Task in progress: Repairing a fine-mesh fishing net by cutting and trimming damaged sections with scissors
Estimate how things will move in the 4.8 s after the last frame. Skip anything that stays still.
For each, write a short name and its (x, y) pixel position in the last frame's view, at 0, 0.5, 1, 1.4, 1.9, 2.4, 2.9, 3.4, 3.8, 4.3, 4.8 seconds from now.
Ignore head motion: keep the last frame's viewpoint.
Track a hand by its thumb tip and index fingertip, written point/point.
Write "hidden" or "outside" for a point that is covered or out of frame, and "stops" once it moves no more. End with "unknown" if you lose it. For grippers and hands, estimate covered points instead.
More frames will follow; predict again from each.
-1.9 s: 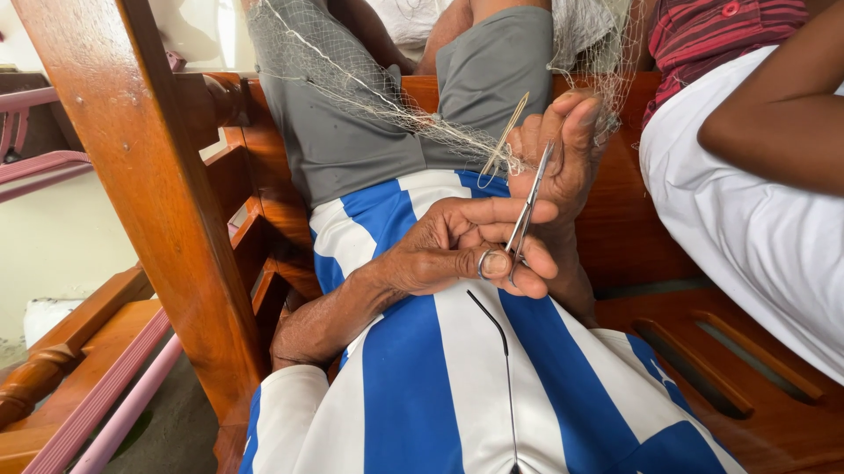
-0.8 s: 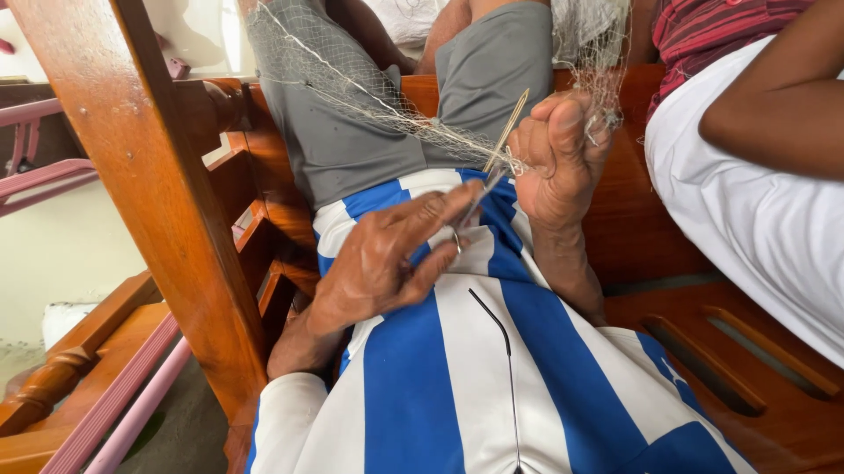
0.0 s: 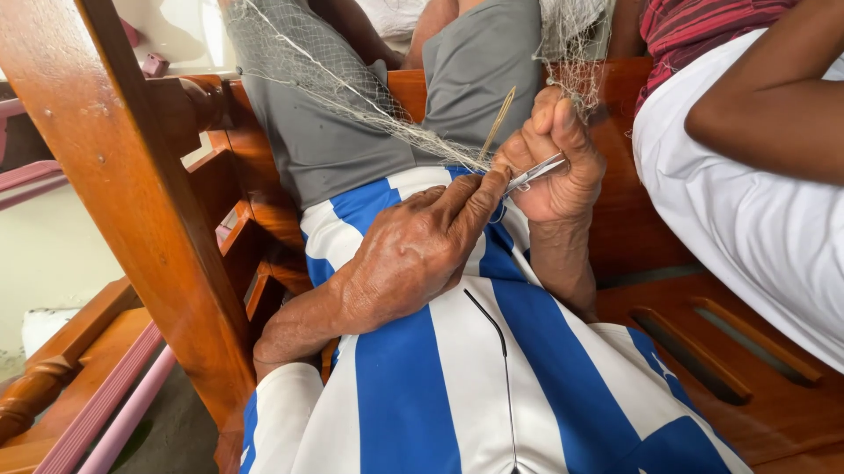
small metal scissors: (525, 176) (523, 174) (519, 172) (512, 159) (490, 107) (399, 127) (307, 164) (338, 148) (373, 166) (398, 146) (401, 134)
white fine-mesh fishing net: (435, 142) (434, 142) (434, 141) (434, 139) (517, 150) (459, 178) (417, 151) (417, 161) (410, 109) (383, 116) (380, 109)
left hand: (457, 215)/(500, 169) (456, 219)/(499, 169) (451, 212)/(494, 160) (475, 204)/(495, 152) (486, 144)/(479, 80) (422, 164)/(391, 84) (358, 174)/(282, 124) (389, 160)/(314, 104) (390, 216)/(370, 155) (380, 205)/(387, 145) (375, 191)/(384, 137)
right hand: (565, 106)/(543, 129) (563, 108)/(540, 130) (559, 99)/(537, 125) (563, 92)/(540, 116) (613, 94)/(597, 82) (510, 102)/(483, 91) (385, 192)/(362, 134) (396, 122)/(386, 116) (429, 83)/(426, 78) (429, 109)/(432, 105) (428, 99)/(432, 95)

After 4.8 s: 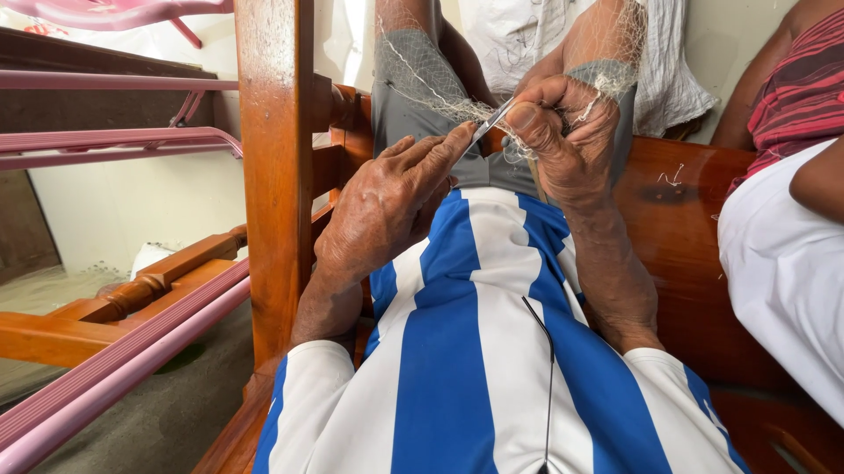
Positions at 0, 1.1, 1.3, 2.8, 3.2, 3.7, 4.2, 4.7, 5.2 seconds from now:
small metal scissors: (484, 129) (475, 59) (459, 70) (466, 109) (499, 63) (475, 53) (455, 58) (454, 65) (453, 77)
white fine-mesh fishing net: (472, 111) (518, 124) (509, 129) (512, 98) (527, 118) (512, 101) (485, 118) (490, 118) (492, 115)
left hand: (450, 173)/(470, 126) (484, 85)/(471, 17) (476, 93)/(449, 28) (473, 165)/(470, 99) (505, 92)/(504, 34) (491, 67)/(474, 22) (474, 68)/(444, 37) (478, 75)/(446, 32) (475, 91)/(449, 41)
right hand: (513, 108)/(518, 110) (555, 73)/(542, 79) (545, 79)/(531, 85) (575, 68)/(563, 82) (551, 82)/(541, 89) (546, 74)/(538, 83) (492, 114)/(498, 59) (506, 80)/(504, 85) (518, 78)/(511, 81)

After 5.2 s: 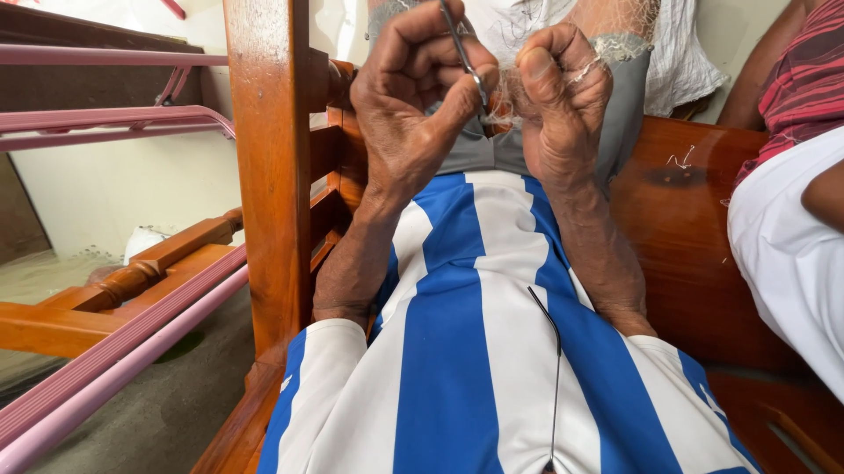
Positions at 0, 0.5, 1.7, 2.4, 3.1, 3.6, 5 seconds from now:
small metal scissors: (464, 58) (451, 36) (481, 18) (487, 17) (459, 130) (458, 123) (479, 139)
white fine-mesh fishing net: (505, 99) (497, 90) (493, 80) (485, 92) (469, 85) (454, 81) (467, 87)
left hand: (489, 74)/(461, 17) (472, 44)/(446, 15) (469, 23)/(477, 10) (465, 25)/(463, 15) (456, 169)/(450, 105) (437, 172)/(441, 113) (460, 188)/(470, 131)
right hand: (533, 58)/(523, 61) (526, 65)/(515, 70) (510, 62)/(507, 62) (489, 61)/(483, 64) (509, 69)/(495, 79) (505, 79)/(501, 78) (516, 92)/(495, 101)

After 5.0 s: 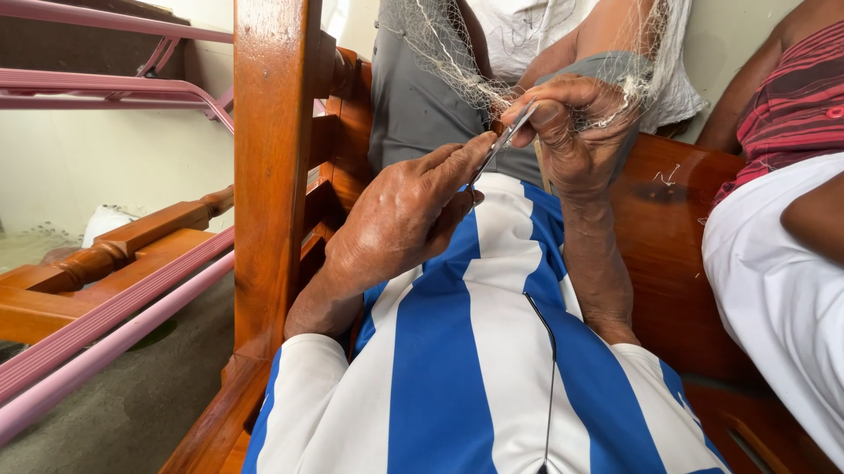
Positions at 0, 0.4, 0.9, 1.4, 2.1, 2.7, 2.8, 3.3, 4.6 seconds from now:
small metal scissors: (498, 145) (500, 144) (494, 144) (501, 148) (502, 149) (500, 134) (500, 130) (503, 122) (471, 122)
left hand: (473, 192)/(493, 137) (483, 190)/(507, 131) (493, 205)/(504, 127) (482, 197)/(495, 139) (474, 198)/(493, 142) (459, 184)/(481, 123) (455, 178)/(478, 121) (438, 168)/(473, 112) (454, 144)/(479, 86)
right hand: (540, 102)/(515, 109) (541, 99)/(525, 105) (546, 93)/(533, 100) (548, 93)/(535, 90) (547, 112)/(532, 110) (537, 105)/(528, 107) (538, 105)/(531, 106) (538, 104)/(528, 108) (560, 80)/(545, 77)

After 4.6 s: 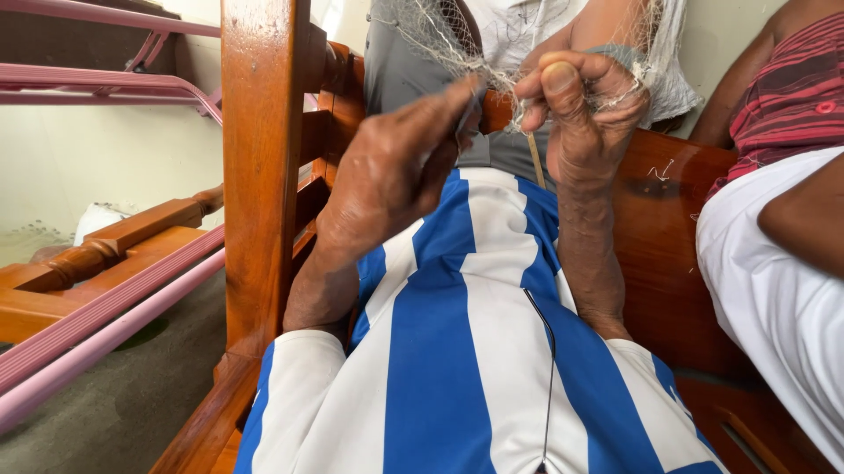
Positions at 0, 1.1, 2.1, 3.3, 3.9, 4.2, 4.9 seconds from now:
small metal scissors: (468, 112) (472, 50) (455, 41) (484, 128) (507, 94) (504, 92) (510, 87)
white fine-mesh fishing net: (498, 79) (512, 82) (491, 71) (492, 69) (492, 59) stops
left hand: (451, 135)/(476, 75) (484, 59)/(478, 18) (478, 42)/(463, 21) (473, 176)/(477, 115) (468, 164)/(484, 95) (455, 156)/(480, 93) (440, 159)/(481, 93)
right hand: (559, 69)/(544, 67) (556, 63)/(542, 54) (499, 57)/(487, 42) (540, 48)/(516, 51) (551, 65)/(530, 65) (543, 68)/(529, 65) (544, 66)/(530, 64)

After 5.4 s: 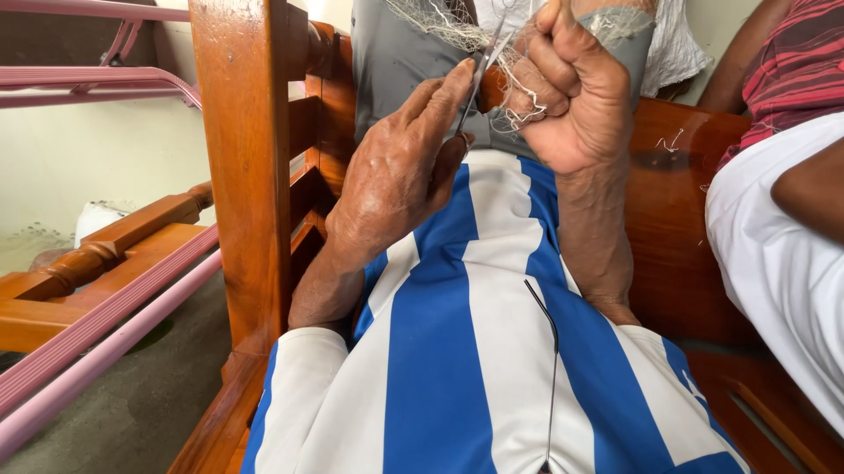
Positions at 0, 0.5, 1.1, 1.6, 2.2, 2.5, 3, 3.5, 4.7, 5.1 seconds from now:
small metal scissors: (480, 72) (500, 72) (501, 69) (501, 72) (451, 78) (451, 36) (451, 39) (434, 58) (435, 28) (511, 21)
white fine-mesh fishing net: (491, 46) (476, 50) (477, 50) (477, 51) (489, 55) (492, 62) (498, 63) (481, 87) (501, 85) (516, 111)
left hand: (463, 134)/(468, 63) (463, 135)/(484, 62) (451, 135)/(487, 66) (445, 136)/(487, 72) (443, 119)/(450, 45) (461, 52)/(452, 2) (449, 38)/(447, 49) (437, 73)/(436, 17) (440, 62)/outside (506, 83)/outside
right hand: (560, 17)/(549, 31) (550, 25)/(536, 37) (545, 27)/(532, 35) (545, 29)/(546, 55) (567, 23)/(547, 31) (562, 39)/(545, 48) (561, 26)/(551, 32) (536, 45)/(514, 49) (540, 56)/(536, 64) (572, 41)/(553, 66)

